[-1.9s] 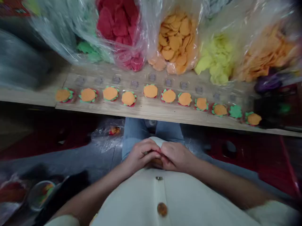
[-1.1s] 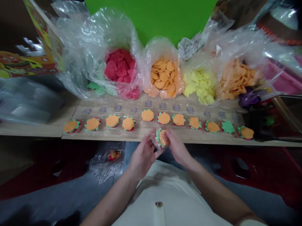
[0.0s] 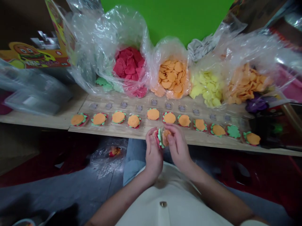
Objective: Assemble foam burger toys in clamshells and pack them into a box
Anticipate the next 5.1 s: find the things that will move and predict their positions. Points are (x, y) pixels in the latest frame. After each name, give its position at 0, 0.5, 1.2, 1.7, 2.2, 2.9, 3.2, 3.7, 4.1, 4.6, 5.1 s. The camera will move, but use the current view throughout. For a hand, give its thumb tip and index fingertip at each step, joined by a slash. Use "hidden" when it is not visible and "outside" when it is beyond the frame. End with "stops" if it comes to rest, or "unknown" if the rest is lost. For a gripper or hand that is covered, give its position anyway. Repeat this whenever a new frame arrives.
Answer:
foam burger in clear clamshell: (162, 138) (163, 141) (160, 133) (160, 134) (158, 136) (158, 139) (162, 141) (162, 172) (163, 177) (162, 170) (162, 167)
left hand: (152, 136)/(155, 130) (157, 137)/(157, 130) (148, 134)/(154, 127) (149, 135)/(155, 129) (155, 135)/(153, 130) (149, 136)/(153, 131) (155, 137)/(160, 133) (159, 166)/(159, 163) (162, 169)/(164, 168) (157, 160)/(157, 161) (164, 153)/(162, 153)
right hand: (170, 137)/(165, 128) (178, 130)/(173, 126) (163, 141)/(166, 127) (162, 141)/(160, 134) (171, 149)/(167, 139) (194, 137)/(195, 124) (167, 133)/(166, 124) (165, 165)/(169, 167) (166, 171)/(168, 173) (170, 164)/(172, 169) (162, 156)/(168, 158)

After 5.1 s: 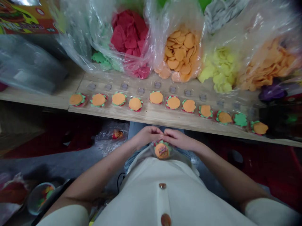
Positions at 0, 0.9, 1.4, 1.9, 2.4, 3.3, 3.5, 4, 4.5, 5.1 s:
foam burger in clear clamshell: (162, 149) (171, 162) (176, 153) (164, 154) (164, 161) (166, 160) (169, 143) (178, 115) (192, 113) (196, 110)
left hand: (166, 136)/(163, 136) (171, 157)/(171, 153) (173, 146)/(171, 143) (164, 148)/(165, 144) (167, 154)/(169, 153) (170, 148)/(169, 151) (173, 142)/(174, 133) (186, 119)/(182, 110) (213, 116)/(199, 104) (216, 114)/(205, 104)
right hand: (163, 139)/(169, 142) (179, 161)/(181, 161) (180, 146)/(186, 149) (172, 152)/(175, 153) (171, 158)/(172, 160) (171, 153)/(174, 156) (177, 134)/(179, 139) (198, 125)/(194, 128) unknown

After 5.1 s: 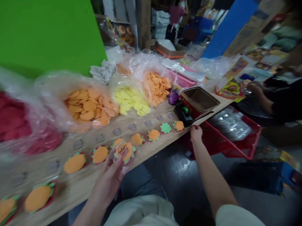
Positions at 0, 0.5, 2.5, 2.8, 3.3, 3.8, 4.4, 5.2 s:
foam burger in clear clamshell: (124, 152) (101, 159) outside stops
left hand: (124, 158)/(120, 148) (84, 172)/(86, 159) outside outside unknown
right hand: (194, 125)/(194, 127) (106, 176)/(109, 150) outside outside outside outside outside outside

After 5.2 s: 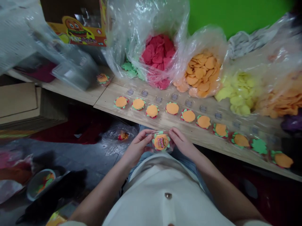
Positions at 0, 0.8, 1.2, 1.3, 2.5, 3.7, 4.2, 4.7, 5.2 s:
foam burger in clear clamshell: (161, 142) (160, 165) (159, 163) (159, 163) (159, 170) (162, 148) (165, 157) (165, 151) (168, 160)
left hand: (152, 136)/(155, 133) (157, 168)/(158, 157) (152, 156)/(155, 152) (152, 154)/(155, 152) (156, 159)/(158, 162) (165, 150)/(160, 140) (168, 155)/(164, 148) (168, 156)/(160, 142) (165, 149)/(164, 149)
right hand: (171, 134)/(170, 137) (166, 157)/(169, 161) (167, 156)/(170, 160) (167, 155)/(169, 159) (167, 162)/(170, 167) (169, 142)/(170, 148) (173, 149)/(175, 155) (176, 149)/(175, 153) (176, 153)/(176, 157)

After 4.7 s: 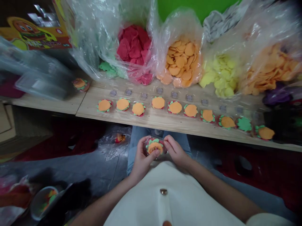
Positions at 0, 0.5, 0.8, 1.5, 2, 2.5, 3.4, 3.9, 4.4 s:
foam burger in clear clamshell: (155, 148) (159, 155) (161, 157) (160, 151) (164, 148) (190, 126) (204, 110) (166, 106) (152, 106)
left hand: (157, 152)/(149, 140) (154, 146)/(154, 146) (156, 147)/(157, 148) (154, 143)/(156, 141) (157, 146)/(157, 143) (199, 125)/(191, 116) (214, 112)/(205, 103) (168, 105)/(165, 98) (149, 106)/(146, 98)
right hand: (165, 143)/(165, 147) (165, 146)/(167, 150) (168, 149)/(170, 153) (165, 144)/(168, 147) (167, 139)/(172, 144) outside unknown

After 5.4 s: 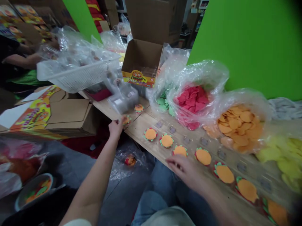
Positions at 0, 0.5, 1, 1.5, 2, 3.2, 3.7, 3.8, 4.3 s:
foam burger in clear clamshell: (151, 134) (151, 134) (149, 134) (149, 133) (148, 133) (152, 163) outside outside outside
left hand: (125, 118)/(122, 120) (144, 132)/(144, 133) (146, 134)/(142, 133) (145, 134)/(144, 131) (146, 135)/(141, 130) (140, 163)/(147, 158) (191, 218)/(193, 211) outside/(197, 221) (197, 219)/(196, 214)
right hand: (170, 162)/(165, 162) (167, 119)/(165, 118) (158, 128)/(153, 124) (151, 139)/(147, 131) (152, 138)/(148, 129) (150, 189)/(143, 177) (215, 223)/outside outside outside

